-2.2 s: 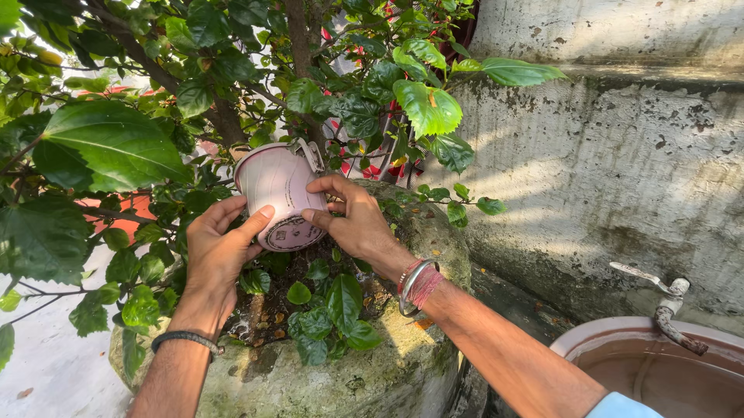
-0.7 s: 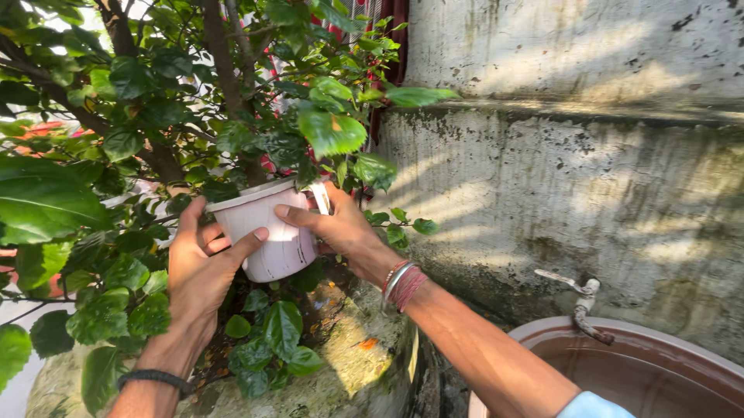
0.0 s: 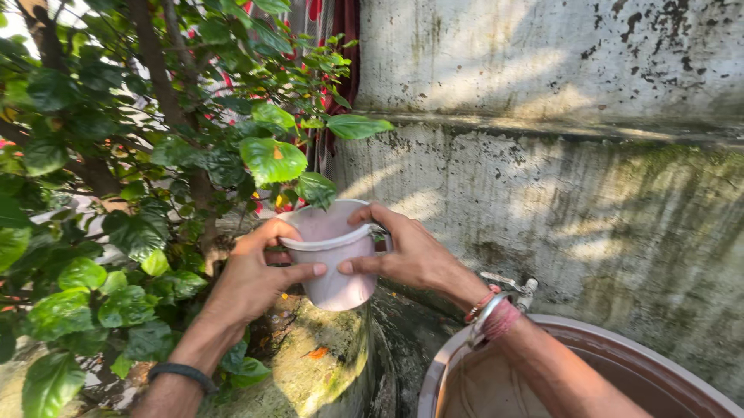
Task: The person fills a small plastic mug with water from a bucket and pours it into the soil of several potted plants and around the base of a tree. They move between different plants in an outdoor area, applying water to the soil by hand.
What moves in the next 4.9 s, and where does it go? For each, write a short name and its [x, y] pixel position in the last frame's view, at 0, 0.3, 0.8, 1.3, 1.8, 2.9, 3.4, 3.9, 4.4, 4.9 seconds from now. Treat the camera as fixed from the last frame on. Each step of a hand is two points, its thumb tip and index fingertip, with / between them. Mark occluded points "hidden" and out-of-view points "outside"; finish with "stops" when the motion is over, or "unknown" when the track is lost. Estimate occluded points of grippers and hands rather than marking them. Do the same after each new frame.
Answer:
small pale pink plastic mug: [331, 255] [389, 268] [438, 312] [448, 328] [442, 346] [411, 318] [290, 253] [254, 274] [265, 343] [296, 409]
left hand: [322, 272]/[303, 248] [369, 288]/[365, 261] [410, 330]/[404, 300] [419, 328]/[410, 305] [419, 332]/[410, 313] [370, 304]/[364, 289] [262, 232]/[250, 224] [252, 300]/[234, 283] [247, 392]/[231, 382] outside
right hand: [344, 270]/[354, 225] [406, 288]/[418, 263] [447, 342]/[449, 311] [472, 354]/[452, 334] [450, 360]/[450, 358] [428, 335]/[436, 318] [300, 261]/[315, 248] [275, 297]/[293, 276] [276, 378]/[284, 348] outside/[324, 416]

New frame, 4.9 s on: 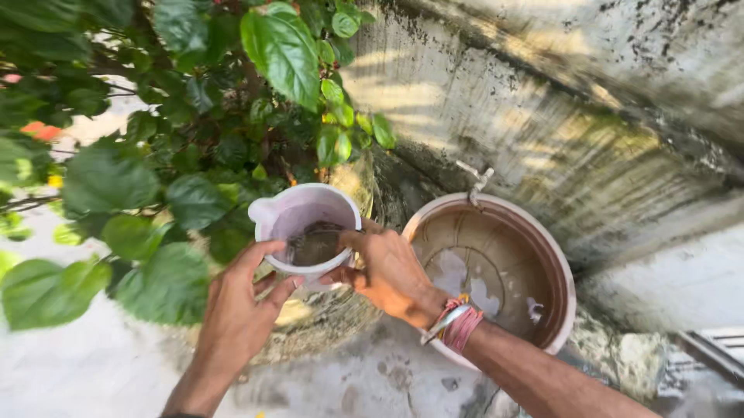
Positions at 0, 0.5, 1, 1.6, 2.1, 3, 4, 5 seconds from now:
small pale pink plastic mug: [308, 235] [244, 293] outside hidden hidden hidden hidden hidden
left hand: [298, 278]/[280, 241] [200, 404]/[190, 338] outside unknown
right hand: [346, 274]/[329, 246] [265, 398]/[273, 338] outside unknown

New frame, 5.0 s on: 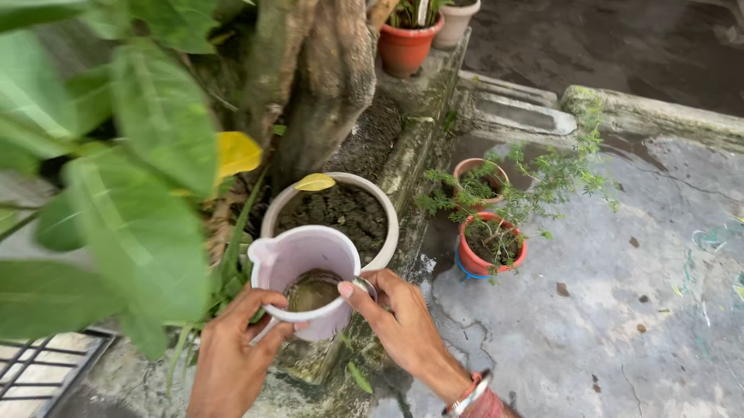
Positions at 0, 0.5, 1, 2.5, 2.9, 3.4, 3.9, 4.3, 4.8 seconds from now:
small pale pink plastic mug: [305, 281] [323, 220] [367, 227] [363, 202] [349, 207] [290, 225] [253, 237] [244, 240] [247, 255]
left hand: [291, 329]/[287, 306] [310, 262]/[306, 246] [332, 266]/[323, 233] [325, 228]/[326, 228] [309, 245]/[314, 244] [229, 275]/[231, 267] [214, 286]/[217, 280] [202, 307]/[207, 301] [196, 311]/[202, 305]
right hand: [347, 287]/[358, 289] [344, 265]/[351, 230] [374, 260]/[385, 248] [378, 226]/[379, 209] [369, 231]/[368, 216] [312, 243]/[315, 233] [275, 257]/[271, 241] [266, 260]/[261, 243] [252, 245]/[241, 238]

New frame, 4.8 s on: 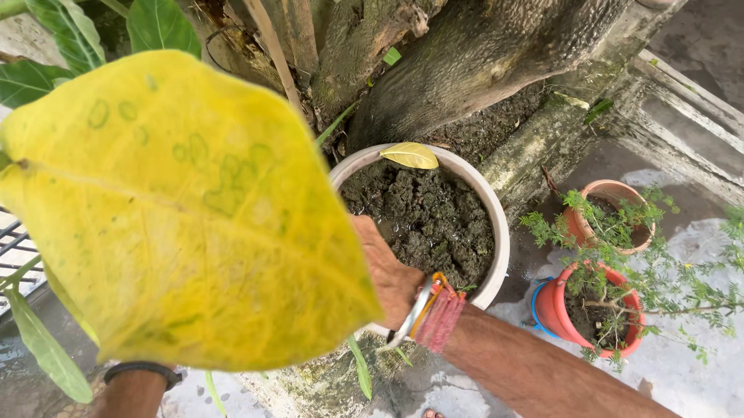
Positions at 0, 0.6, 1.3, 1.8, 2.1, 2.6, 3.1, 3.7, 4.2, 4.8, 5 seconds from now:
small pale pink plastic mug: [270, 264] [267, 294] [252, 276] [259, 261] [264, 246] [261, 249] [258, 251] [260, 251] [266, 263] stops
left hand: [178, 278]/[190, 271] [175, 268]/[191, 262] [194, 267]/[195, 254] [184, 271]/[191, 248] [185, 246]/[198, 234] [175, 236]/[191, 235] [173, 227]/[192, 229] [158, 226]/[202, 235] [199, 247]/[216, 247] [204, 258]/[214, 256] [208, 261]/[212, 258]
right hand: [282, 275]/[269, 243] [294, 314]/[289, 271] [248, 328]/[266, 291] [264, 310]/[281, 276] [280, 294]/[285, 261] [272, 298]/[274, 262] [269, 295]/[263, 257] [282, 294]/[274, 265] [289, 295]/[279, 270] [292, 294]/[283, 274] [296, 304]/[288, 281]

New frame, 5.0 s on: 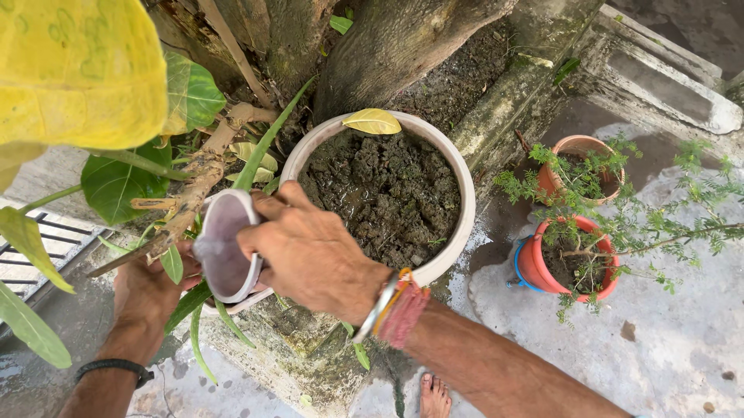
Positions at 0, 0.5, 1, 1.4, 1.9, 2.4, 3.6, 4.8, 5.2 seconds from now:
small pale pink plastic mug: [235, 245] [240, 234] [229, 221] [232, 220] hidden hidden [221, 255] [334, 187] [397, 147]
left hand: [182, 252]/[187, 248] [193, 253]/[199, 245] [163, 237]/[174, 242] [203, 274]/[197, 263] [187, 282]/[181, 275] [186, 285]/[181, 274] [174, 291]/[171, 264] [318, 246]/[268, 183] [394, 206]/[372, 198]
right hand: [271, 281]/[259, 258] [268, 272]/[260, 243] [254, 266]/[252, 233] [263, 256]/[251, 229] [256, 239]/[250, 220] [276, 239]/[263, 214] [230, 299]/[223, 265] [357, 236]/[367, 212] [430, 190]/[454, 148]

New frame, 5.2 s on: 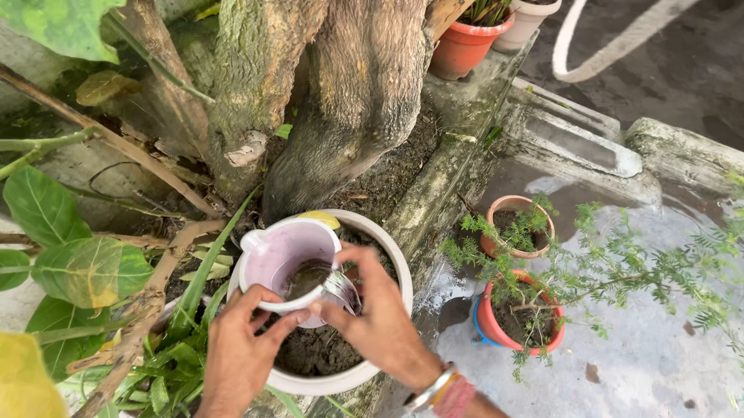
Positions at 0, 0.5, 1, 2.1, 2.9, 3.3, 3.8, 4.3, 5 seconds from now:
small pale pink plastic mug: [293, 267] [284, 236] [247, 205] [222, 210] [249, 214] [265, 211] [254, 224] [209, 208] [193, 207]
left hand: [302, 312]/[284, 306] [277, 272]/[232, 233] [283, 257]/[210, 222] [244, 223]/[196, 204] [268, 231]/[221, 204] [276, 228]/[224, 207] [269, 252]/[225, 223] [222, 246]/[189, 216] [215, 264]/[178, 224]
right hand: [311, 308]/[332, 267] [310, 233]/[327, 251] [246, 174]/[263, 189] [241, 207]/[263, 196] [275, 208]/[284, 213] [284, 195]/[296, 207] [273, 219]/[293, 223] [219, 201]/[233, 183] [197, 196]/[214, 182]

